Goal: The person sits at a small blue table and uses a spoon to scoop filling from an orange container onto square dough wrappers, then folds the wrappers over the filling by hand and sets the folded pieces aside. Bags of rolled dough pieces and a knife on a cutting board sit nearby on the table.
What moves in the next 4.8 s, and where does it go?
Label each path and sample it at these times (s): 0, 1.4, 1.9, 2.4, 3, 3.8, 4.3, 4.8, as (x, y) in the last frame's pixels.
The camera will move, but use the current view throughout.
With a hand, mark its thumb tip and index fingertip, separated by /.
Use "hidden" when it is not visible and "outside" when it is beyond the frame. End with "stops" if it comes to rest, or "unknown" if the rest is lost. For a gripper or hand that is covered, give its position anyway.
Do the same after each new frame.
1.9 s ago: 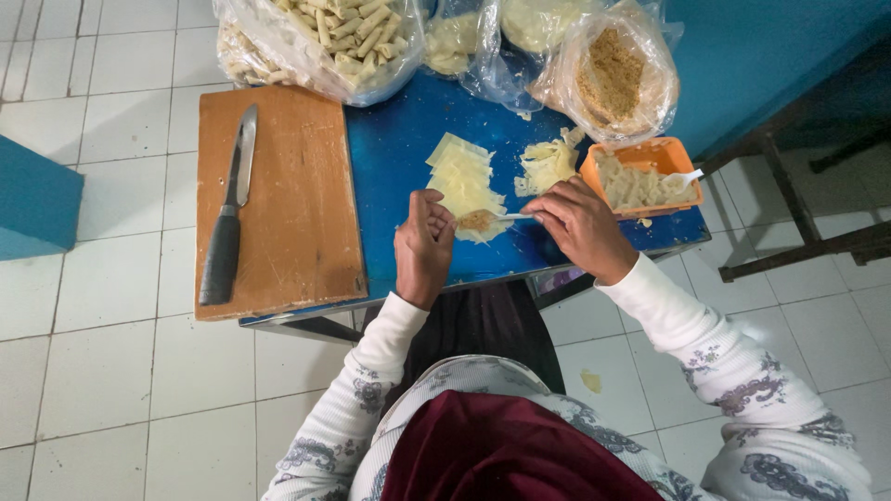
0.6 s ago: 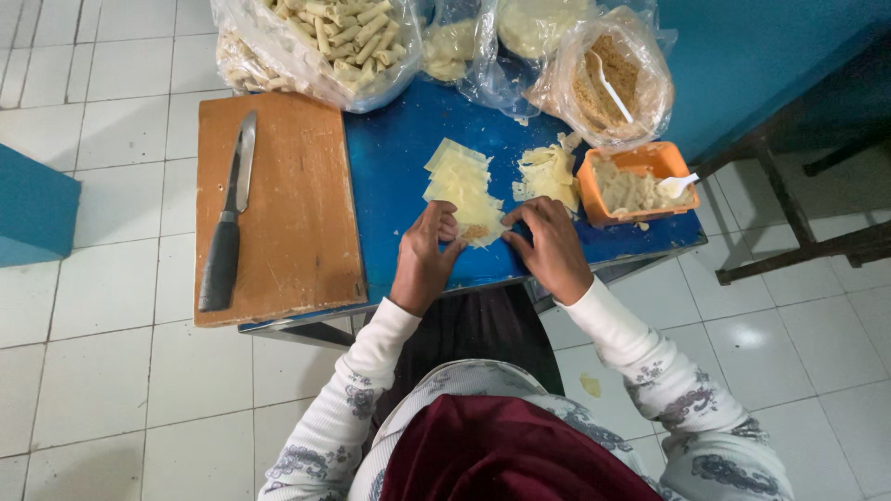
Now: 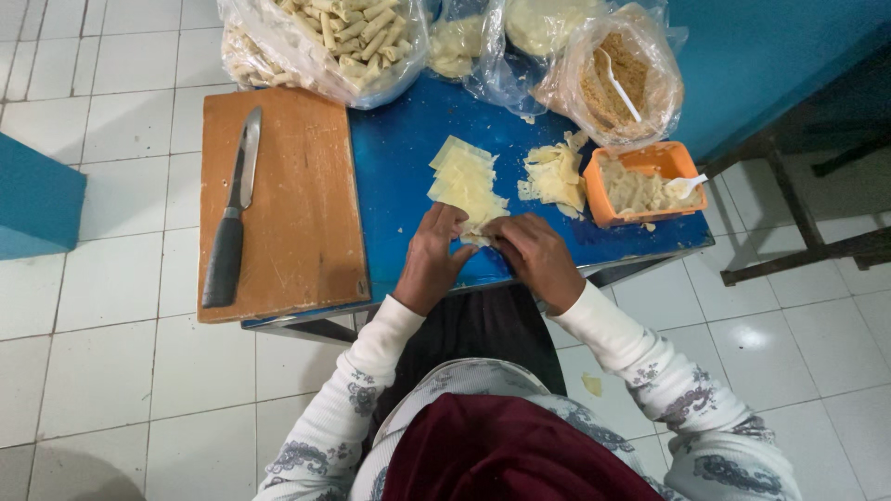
square dough wrapper: (475, 235) (469, 226) (471, 224) (470, 224) (470, 222) (476, 201) (465, 184) hidden
left hand: (476, 251)/(464, 219) (468, 219)/(467, 216) (468, 232)/(467, 216) (459, 225)/(464, 214) (462, 228)/(467, 214) (467, 247)/(469, 215) (483, 257)/(482, 217) (487, 255)/(484, 219)
right hand: (495, 244)/(489, 227) (482, 230)/(480, 222) (479, 219)/(481, 213) (480, 224)/(481, 215) (484, 221)/(479, 213) (493, 201)/(465, 174) (471, 188)/(460, 159) unknown

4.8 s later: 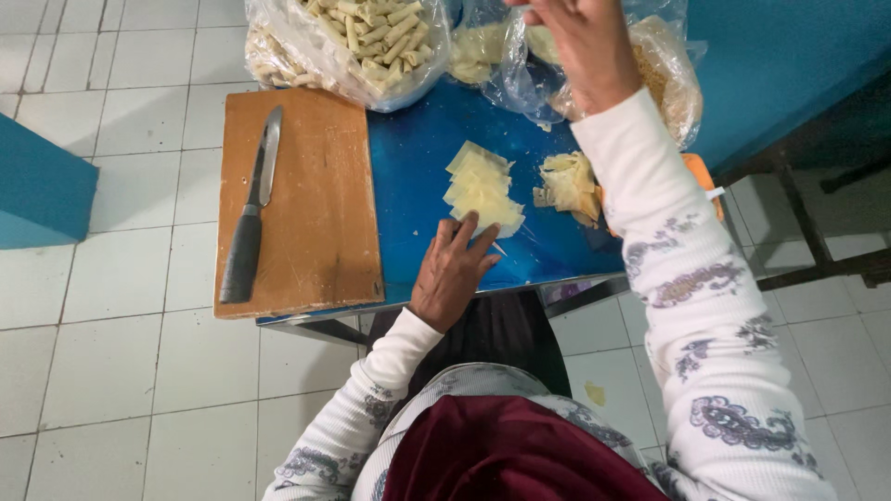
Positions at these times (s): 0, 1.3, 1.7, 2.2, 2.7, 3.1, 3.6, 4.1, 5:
white plastic spoon: hidden (651, 102) (643, 111) (642, 114) (509, 222) (510, 221) (640, 118) (634, 112) (634, 112)
left hand: (498, 260)/(496, 224) (490, 261)/(494, 228) (490, 261)/(493, 227) (476, 248)/(477, 221) (459, 233)/(447, 225) (456, 226)/(453, 226) (454, 221)/(457, 216) (463, 220)/(463, 218) (466, 223)/(468, 209)

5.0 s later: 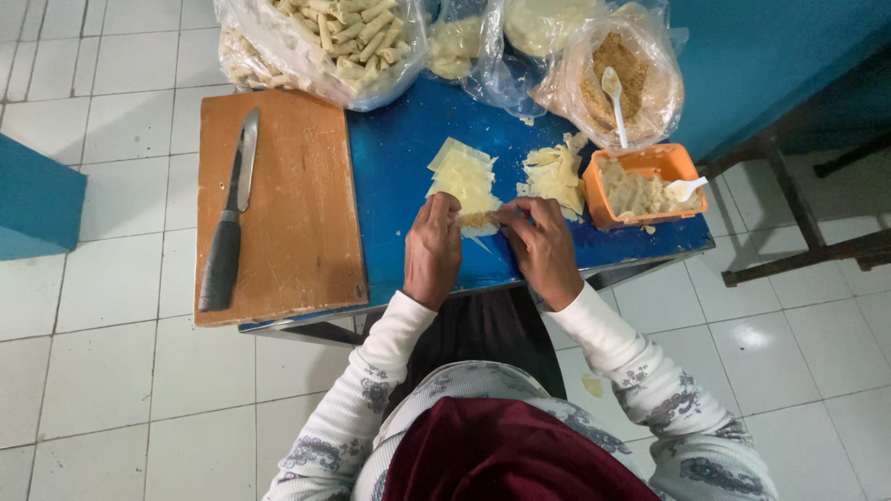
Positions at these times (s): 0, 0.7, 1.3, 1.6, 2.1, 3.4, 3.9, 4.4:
square dough wrapper: (476, 220) (473, 222) (473, 214) (469, 218) (472, 213) (471, 203) (484, 152) hidden
left hand: (453, 220)/(453, 206) (475, 240)/(464, 206) (462, 207)/(465, 203) (469, 218)/(466, 213) (465, 206)/(465, 204) (478, 248)/(475, 210) stops
right hand: (508, 230)/(495, 212) (491, 224)/(491, 215) (483, 209)/(481, 201) (480, 219)/(479, 209) (479, 209)/(477, 199) (469, 198)/(461, 186) (480, 143)/(468, 133) unknown

